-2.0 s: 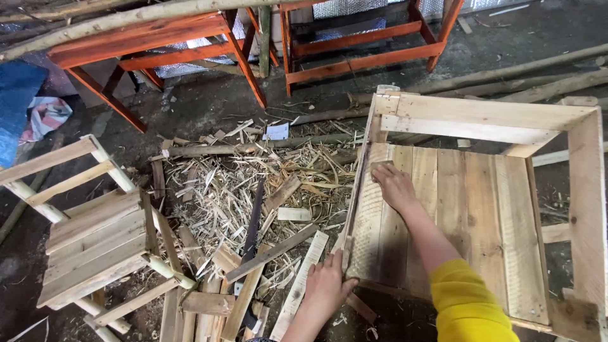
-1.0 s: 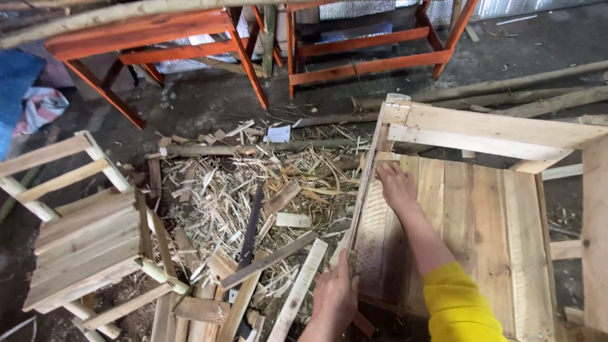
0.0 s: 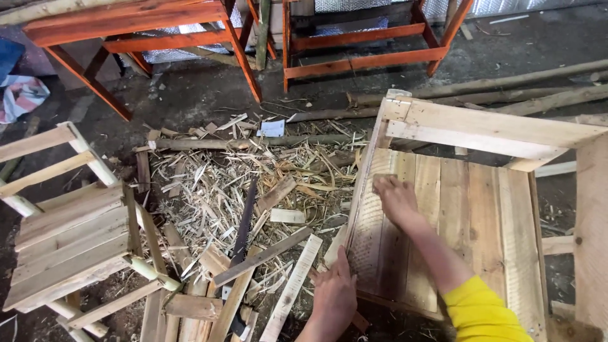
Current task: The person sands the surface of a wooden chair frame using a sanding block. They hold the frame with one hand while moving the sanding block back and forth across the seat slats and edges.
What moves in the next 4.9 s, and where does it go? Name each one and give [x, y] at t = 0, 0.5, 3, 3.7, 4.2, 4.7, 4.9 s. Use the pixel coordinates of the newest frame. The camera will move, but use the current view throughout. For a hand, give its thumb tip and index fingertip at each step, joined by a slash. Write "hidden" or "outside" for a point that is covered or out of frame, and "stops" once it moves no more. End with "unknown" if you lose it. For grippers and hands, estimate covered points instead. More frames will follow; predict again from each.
brown sanding block: [384, 181] [384, 175] [381, 173] [380, 176] [382, 171] [383, 155] [380, 176]
right hand: [397, 197]/[376, 191] [391, 187]/[375, 188] [388, 182]/[374, 185] [392, 186]/[376, 188] [389, 183]/[373, 178] [384, 169]/[373, 160] [392, 188]/[375, 188]

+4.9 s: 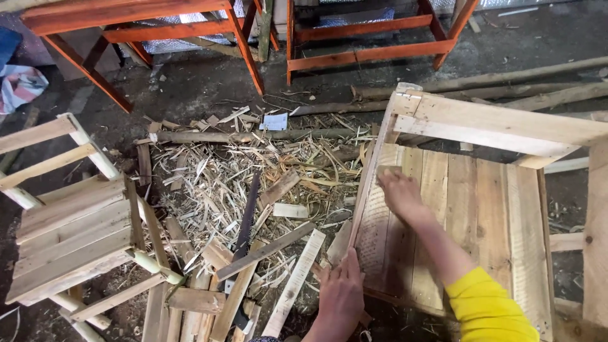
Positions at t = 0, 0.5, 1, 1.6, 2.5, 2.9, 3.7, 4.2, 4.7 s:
brown sanding block: [389, 174] [392, 162] [391, 152] [392, 150] [389, 175] [390, 151] [391, 166] [392, 151] [393, 152]
left hand: [364, 276]/[352, 248] [364, 276]/[352, 248] [365, 278]/[351, 248] [364, 278]/[351, 249] [364, 276]/[353, 247] [364, 278]/[351, 249] [363, 278]/[349, 247] [360, 278]/[349, 247] [351, 284]/[350, 247]
right hand: [401, 186]/[382, 187] [394, 175]/[382, 176] [388, 164]/[380, 163] [391, 163]/[381, 159] [394, 187]/[381, 190] [393, 165]/[382, 166] [392, 179]/[382, 181] [394, 167]/[382, 162] [392, 167]/[384, 169]

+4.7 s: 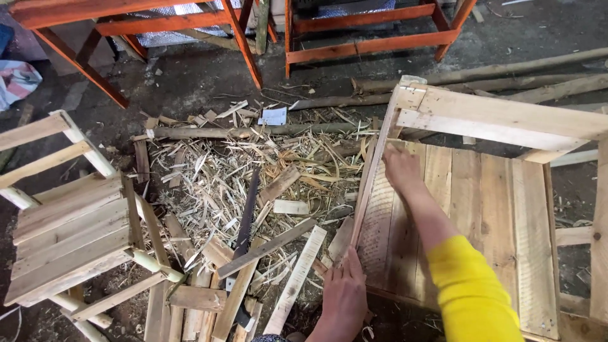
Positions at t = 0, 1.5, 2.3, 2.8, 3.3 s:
brown sanding block: [394, 148] [393, 158] [393, 170] [389, 170] [442, 151]
left hand: [353, 284]/[351, 247] [356, 288]/[351, 246] [366, 282]/[352, 247] [359, 272]/[349, 243] [349, 250]/[343, 215]
right hand: [394, 164]/[385, 166] [394, 172]/[387, 178] [398, 182]/[385, 185] [393, 179]/[382, 180] [449, 144]/[446, 143]

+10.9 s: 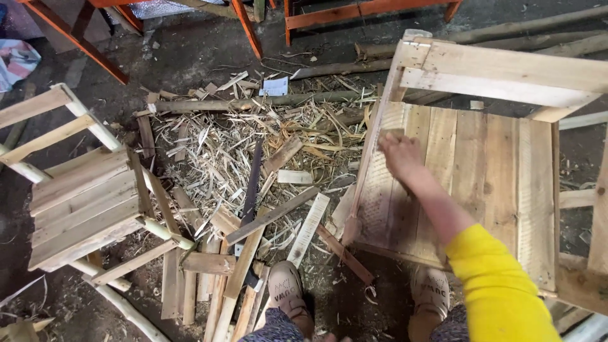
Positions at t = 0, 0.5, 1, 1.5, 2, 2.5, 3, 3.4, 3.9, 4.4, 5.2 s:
brown sanding block: [390, 138] [377, 221] [377, 225] [410, 215] [446, 186] [443, 144] [441, 138] [442, 134] [444, 132] [444, 132] [448, 119]
right hand: [388, 155]/[383, 149] [373, 240]/[368, 229] [375, 241]/[367, 230] [408, 236]/[398, 218] [441, 202]/[434, 189] [448, 163]/[432, 154] [450, 158]/[429, 148] [442, 148]/[432, 137] [442, 146]/[435, 138] [442, 146]/[434, 135] [449, 133]/[436, 126]

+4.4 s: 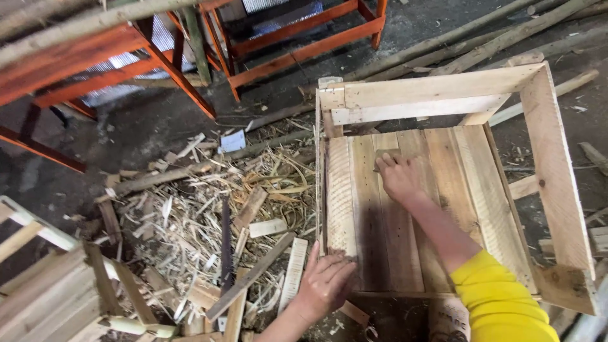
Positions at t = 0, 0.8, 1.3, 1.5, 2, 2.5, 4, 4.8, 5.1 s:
brown sanding block: [388, 158] [387, 144] [389, 145] [386, 159] [388, 160] [386, 162] [395, 155] [391, 156] [389, 148]
right hand: [390, 172]/[380, 161] [392, 157]/[379, 153] [390, 158]/[381, 152] [393, 176]/[379, 162] [393, 175]/[381, 166] [392, 179]/[375, 162] [400, 169]/[386, 161] [401, 176]/[384, 167] [389, 159]/[381, 155]

